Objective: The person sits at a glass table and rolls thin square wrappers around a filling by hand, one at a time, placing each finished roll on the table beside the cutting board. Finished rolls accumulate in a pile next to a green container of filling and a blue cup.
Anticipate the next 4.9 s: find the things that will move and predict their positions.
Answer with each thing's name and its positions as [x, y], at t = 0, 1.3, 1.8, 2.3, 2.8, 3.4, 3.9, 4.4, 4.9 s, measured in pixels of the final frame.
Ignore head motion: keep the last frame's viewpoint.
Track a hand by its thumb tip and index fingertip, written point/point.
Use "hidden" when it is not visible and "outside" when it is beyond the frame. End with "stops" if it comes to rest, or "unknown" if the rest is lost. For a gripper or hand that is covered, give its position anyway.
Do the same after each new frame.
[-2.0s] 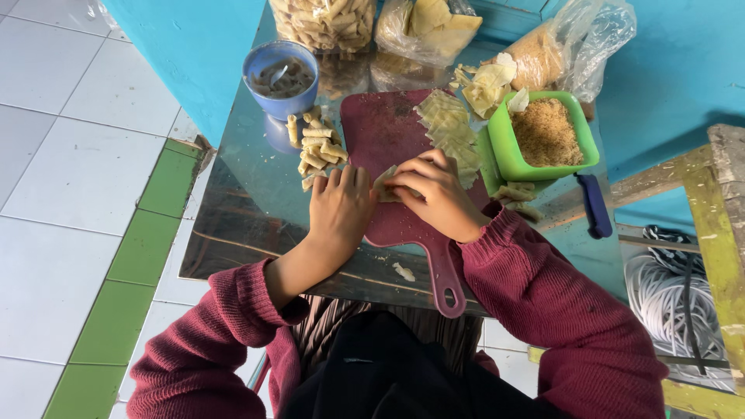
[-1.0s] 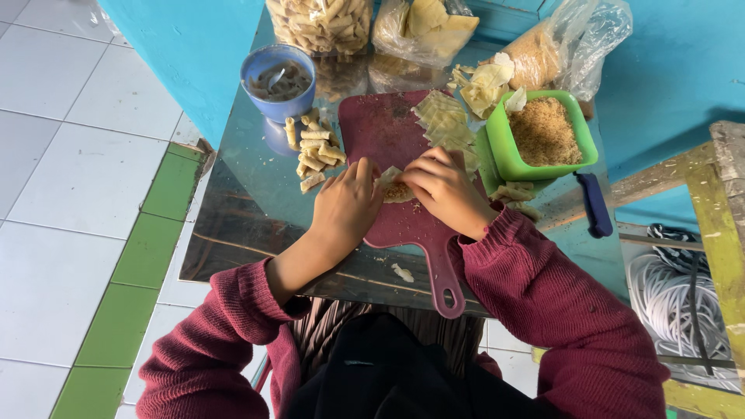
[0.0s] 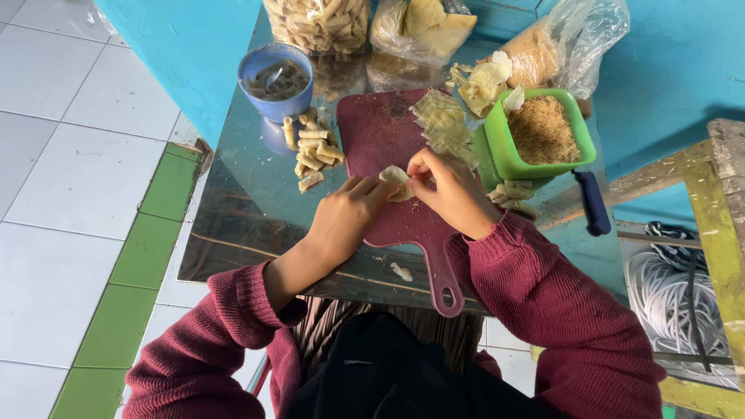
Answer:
thin pale wrapper with filling: [397, 184] [394, 183] [393, 181] [394, 178] [393, 176] [395, 176] [395, 169] [372, 137] hidden
left hand: [376, 204]/[388, 185] [379, 187]/[377, 179] [390, 186]/[383, 177] [383, 192]/[388, 176] [383, 178]/[384, 165] [385, 181]/[382, 174] [376, 183]/[386, 163] [332, 136]/[332, 85] [374, 173]/[389, 161]
right hand: [410, 184]/[415, 174] [400, 208]/[401, 193] [401, 184]/[400, 177] [401, 193]/[402, 186] [401, 179]/[400, 174] [404, 186]/[405, 177] [414, 185]/[403, 170] [376, 134]/[375, 124] [496, 119]/[500, 114]

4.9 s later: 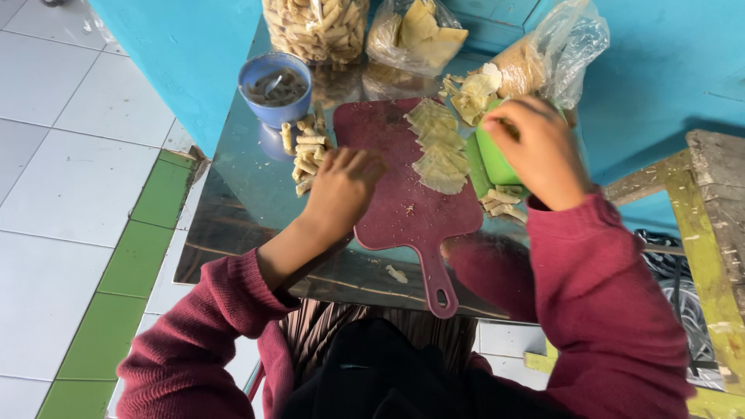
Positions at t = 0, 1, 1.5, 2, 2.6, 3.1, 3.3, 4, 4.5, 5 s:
thin pale wrapper with filling: [441, 173] [441, 173] [441, 173] [444, 179] [437, 193] [433, 194] [424, 192] [428, 198] [431, 198] [439, 199]
left hand: [369, 179]/[384, 168] [372, 182]/[376, 150] [409, 194]/[421, 185] [425, 187]/[425, 183] [409, 208]/[416, 203] [413, 207]/[401, 194] [412, 207]/[401, 195] [423, 205]/[403, 191] [419, 199]/[410, 190] [419, 203]/[420, 197]
right hand: [487, 128]/[491, 123] [506, 136]/[512, 137] [514, 142]/[507, 130] [513, 166]/[514, 162] [516, 150]/[513, 147] [472, 161]/[475, 158] [430, 196]/[430, 190] [438, 201]/[426, 192] [436, 199]/[434, 195] [455, 195]/[459, 191]

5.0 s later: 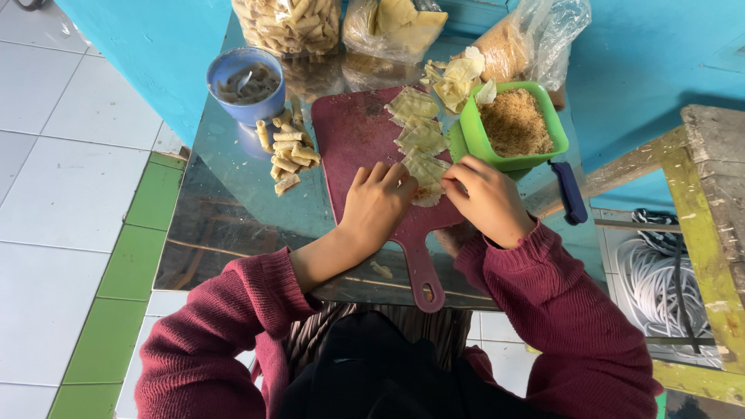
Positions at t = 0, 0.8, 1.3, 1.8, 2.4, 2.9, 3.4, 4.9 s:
left hand: [408, 195]/[409, 189] [408, 195]/[408, 187] [395, 208]/[409, 189] [399, 210]/[411, 189] [399, 211]/[415, 190] [402, 200]/[415, 187] [411, 190]/[406, 179] [404, 188]/[409, 176]
right hand: [445, 185]/[448, 181] [431, 191]/[437, 184] [435, 194]/[429, 185] [438, 199]/[425, 186] [443, 203]/[427, 189] [442, 201]/[423, 192] [421, 205]/[423, 190] [427, 183]/[426, 177]

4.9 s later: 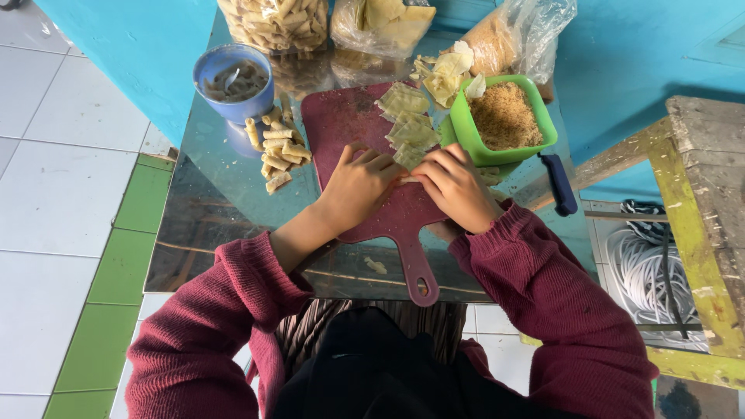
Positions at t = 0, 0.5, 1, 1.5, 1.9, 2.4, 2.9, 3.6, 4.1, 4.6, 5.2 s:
left hand: [396, 184]/[402, 171] [405, 180]/[401, 171] stops

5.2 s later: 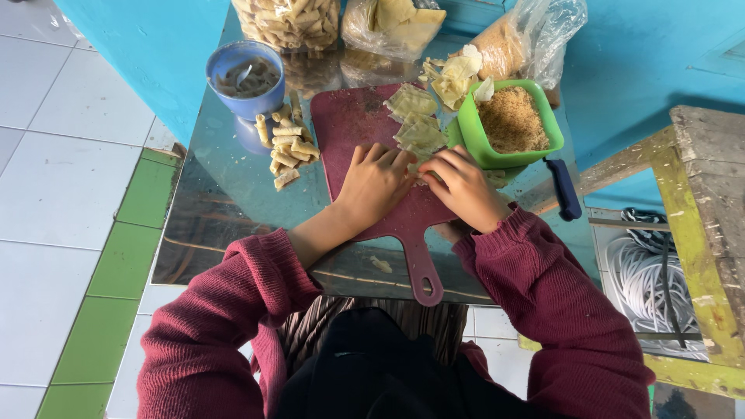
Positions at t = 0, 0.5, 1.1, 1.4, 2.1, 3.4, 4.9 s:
thin pale wrapper with filling: [418, 177] [416, 176] [413, 175] [412, 175] [426, 144] hidden hidden
left hand: [415, 180]/[410, 165] [410, 178]/[408, 160] [395, 187]/[402, 175] [395, 192]/[402, 179] [398, 193]/[403, 182] [310, 113]/[314, 109] [398, 191]/[390, 173]
right hand: [425, 179]/[425, 171] [424, 169]/[427, 165] [429, 175]/[418, 163] [430, 179]/[418, 161] [427, 146]/[426, 138] [497, 141]/[494, 134] [415, 182]/[410, 175]

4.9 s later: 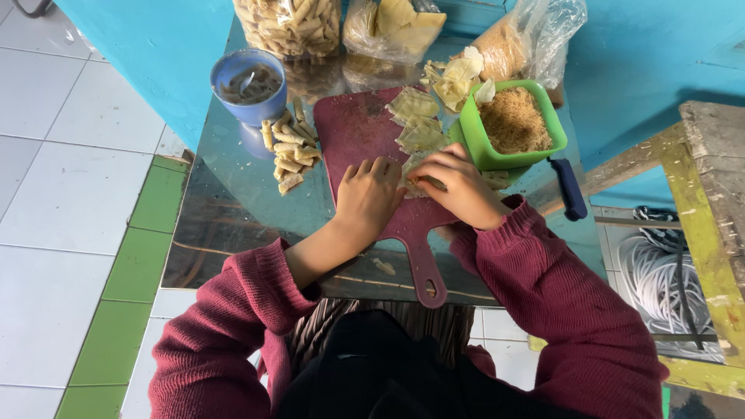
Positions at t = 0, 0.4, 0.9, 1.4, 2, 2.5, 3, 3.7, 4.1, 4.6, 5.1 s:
thin pale wrapper with filling: [413, 179] [416, 178] [418, 178] [428, 179] [417, 176] stops
left hand: [402, 193]/[394, 175] [401, 186]/[396, 173] [399, 181]/[392, 170] [418, 187]/[410, 173] [402, 211]/[423, 187] [402, 199]/[415, 184] [410, 176]/[404, 169] [413, 184]/[410, 177] [410, 178]/[405, 168] [408, 177]/[406, 173] [398, 185]/[409, 169]
right hand: [419, 184]/[414, 177] [425, 181]/[422, 178] [429, 177]/[434, 173] [440, 182]/[447, 175] [427, 180]/[434, 174] [440, 198]/[426, 191] [424, 186]/[425, 178] [426, 187]/[427, 179] [426, 177]/[427, 173] [426, 181]/[424, 176] [426, 171]/[420, 165]

